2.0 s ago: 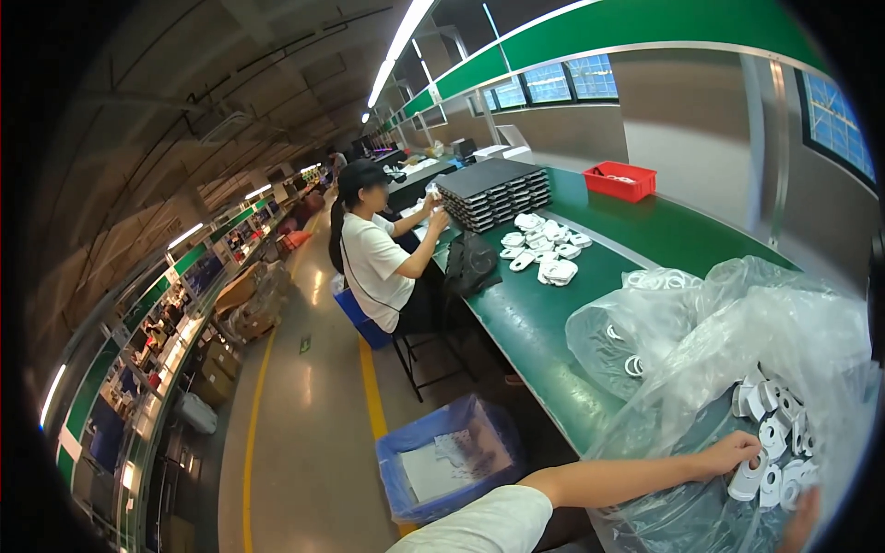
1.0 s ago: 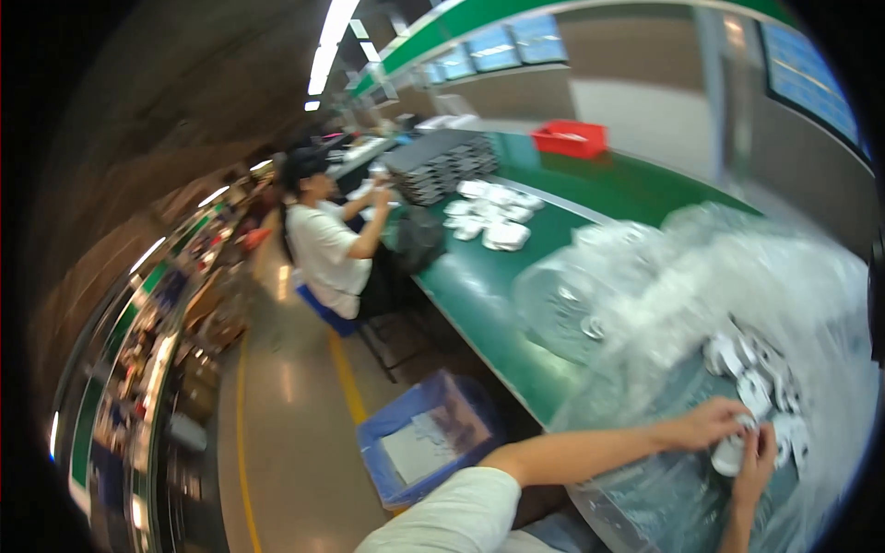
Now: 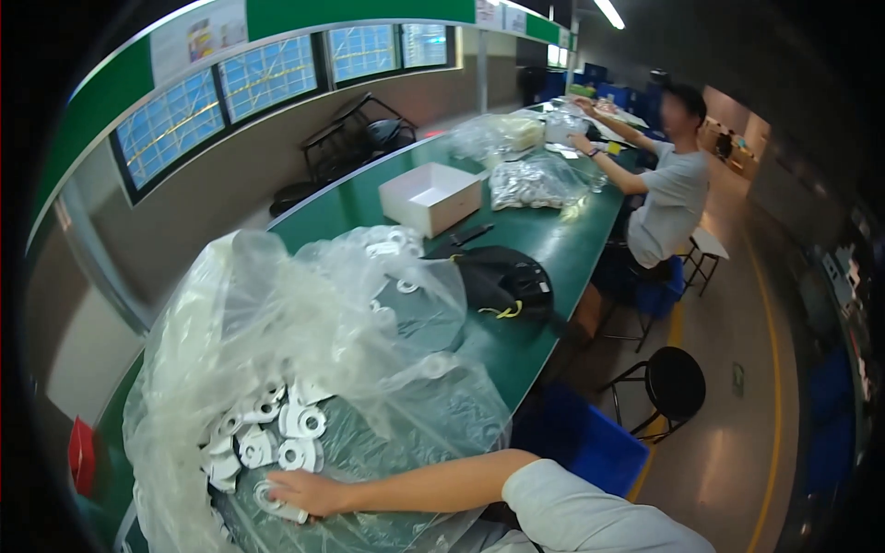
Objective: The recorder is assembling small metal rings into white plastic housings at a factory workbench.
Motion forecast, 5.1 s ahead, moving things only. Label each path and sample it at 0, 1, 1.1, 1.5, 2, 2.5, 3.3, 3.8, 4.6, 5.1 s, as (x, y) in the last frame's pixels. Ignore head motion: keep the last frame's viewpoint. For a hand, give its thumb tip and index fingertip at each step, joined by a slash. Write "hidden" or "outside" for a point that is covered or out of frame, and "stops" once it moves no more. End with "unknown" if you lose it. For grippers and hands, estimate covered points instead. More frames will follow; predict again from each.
white plastic housing: (281, 500) (293, 497) (299, 490) (297, 490) (287, 483) (285, 482) (285, 484) (286, 484) (290, 483) (294, 487)
thin metal ring: hidden hidden hidden outside (252, 488) (269, 475) (272, 475) (272, 475) (276, 475) (281, 478)
left hand: outside outside outside outside (237, 489)/(235, 479) (257, 483)/(254, 475) (261, 483)/(258, 480) (263, 483)/(263, 481) (266, 483)/(266, 476) (270, 486)/(272, 480)
right hand: (270, 494)/(266, 486) (307, 510)/(283, 494) (291, 479)/(287, 470) (282, 473)/(285, 481) (280, 464)/(276, 474) (278, 454)/(270, 470) (281, 472)/(273, 473) (281, 475)/(273, 472) (288, 481)/(275, 468) (281, 474)/(276, 475)

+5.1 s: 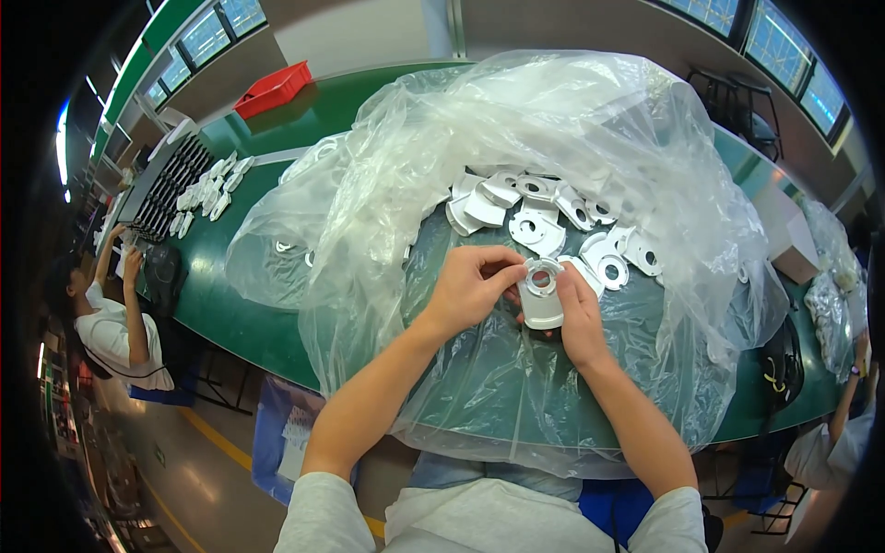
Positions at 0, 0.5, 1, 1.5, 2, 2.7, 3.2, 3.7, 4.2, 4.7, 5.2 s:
white plastic housing: (542, 296) (531, 305) (527, 301) (232, 293) (236, 211) stops
thin metal ring: (542, 278) (531, 283) (525, 286) hidden hidden hidden hidden hidden hidden hidden hidden
white plastic housing: (582, 276) (582, 276) (582, 276) (582, 276) (582, 276) (571, 291) (569, 299) (579, 302) (580, 294) stops
round white plastic insert: hidden hidden hidden hidden (757, 278) (746, 279) (747, 264) (580, 262) (579, 271) (572, 280) (575, 279)
left hand: (523, 272)/(528, 269) (523, 283)/(531, 269) (529, 306)/(535, 266) (215, 310)/(218, 306) (228, 226)/(212, 202) (563, 315)/(579, 266) (555, 290)/(568, 276) (567, 275)/(580, 264) (569, 282)/(576, 253) (516, 228)/(521, 219) (305, 270)/(306, 253)
right hand: (553, 277)/(537, 270) (541, 282)/(529, 290) (554, 271)/(535, 285) (560, 277)/(529, 295) (523, 282)/(509, 299) (734, 286)/(744, 278) (752, 268)/(743, 270) (583, 290)/(584, 271) (591, 280)/(600, 247) (580, 285)/(573, 268) (583, 280)/(572, 266)

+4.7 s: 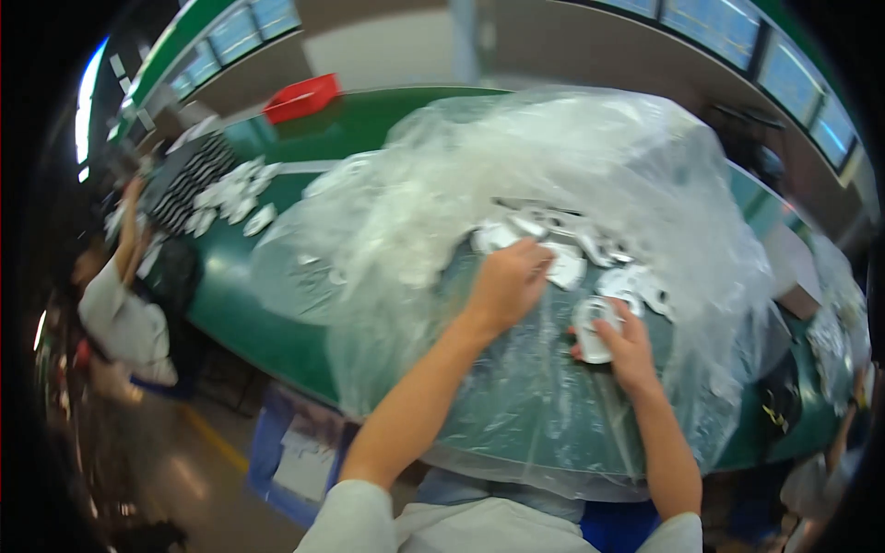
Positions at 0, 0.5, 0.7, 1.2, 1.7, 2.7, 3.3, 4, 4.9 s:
white plastic housing: (595, 330) (598, 329) (601, 326) (599, 325) (601, 324) (602, 321) (574, 309) (816, 394) (580, 316)
round white plastic insert: (593, 315) (596, 314) (601, 311) (599, 311) (602, 308) (604, 305) (588, 300) (819, 384) hidden
thin metal ring: hidden hidden hidden hidden (424, 190) (593, 303) (568, 291) (800, 371) (573, 300)
left hand: (545, 263)/(550, 255) (332, 284)/(335, 267) (331, 281)/(332, 273) (331, 203)/(330, 198) (421, 170)/(425, 167) (579, 305)/(576, 298) (520, 255)/(526, 268) (554, 300)/(549, 296) (543, 289)/(542, 286)
right hand: (599, 320)/(593, 303) (602, 315)/(592, 301) (602, 310)/(588, 298) (613, 299)/(588, 299) (618, 296)/(589, 299) (593, 319)/(589, 296) (568, 316)/(567, 272) (791, 380)/(801, 359) (573, 306)/(572, 306)

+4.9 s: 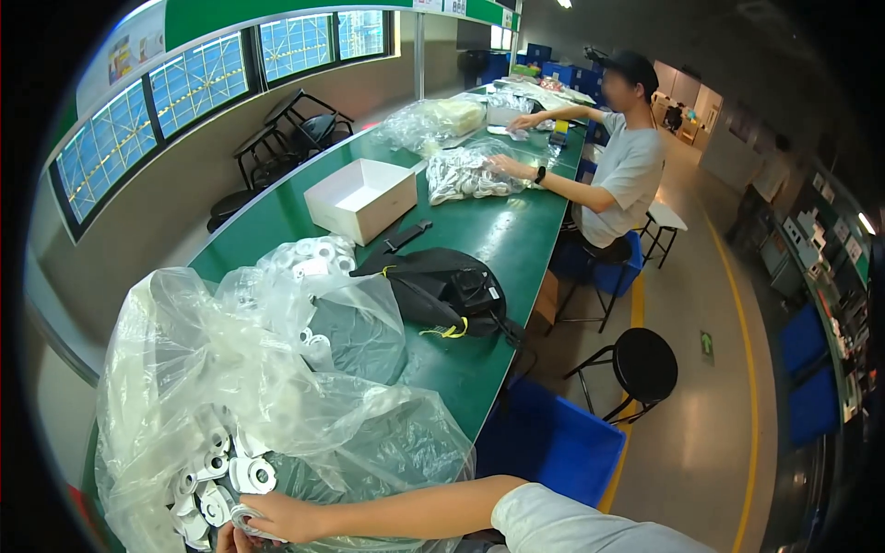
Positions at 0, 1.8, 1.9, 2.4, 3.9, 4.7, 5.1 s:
white plastic housing: (256, 524) (279, 549) (278, 548) (252, 542) hidden hidden hidden
left hand: (234, 531)/(236, 523) (254, 543)/(250, 538) (255, 543)/(252, 540) (268, 528)/(258, 510) outside (251, 517)/(223, 488) (242, 521)/(231, 515)
right hand: (249, 522)/(251, 518) (259, 535)/(275, 538) (259, 537)/(275, 542) (256, 500)/(264, 520) (277, 507)/(288, 518) (328, 331)/(326, 322) (326, 338)/(329, 328)

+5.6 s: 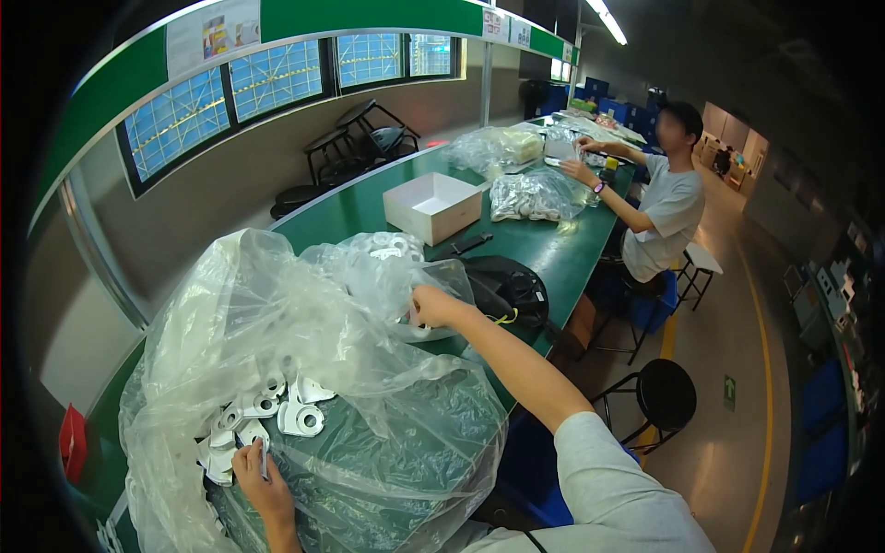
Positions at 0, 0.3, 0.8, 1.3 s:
white plastic housing: (260, 452) (289, 454) (309, 461) (308, 464)
round white plastic insert: hidden (416, 298) (296, 425) (292, 453)
left hand: (267, 458)/(258, 443) (277, 458)/(271, 446) (295, 457)/(284, 439) (294, 467)/(281, 440)
right hand: (417, 321)/(418, 313) (410, 297)/(409, 292) (292, 417)/(294, 419) (296, 448)/(289, 438)

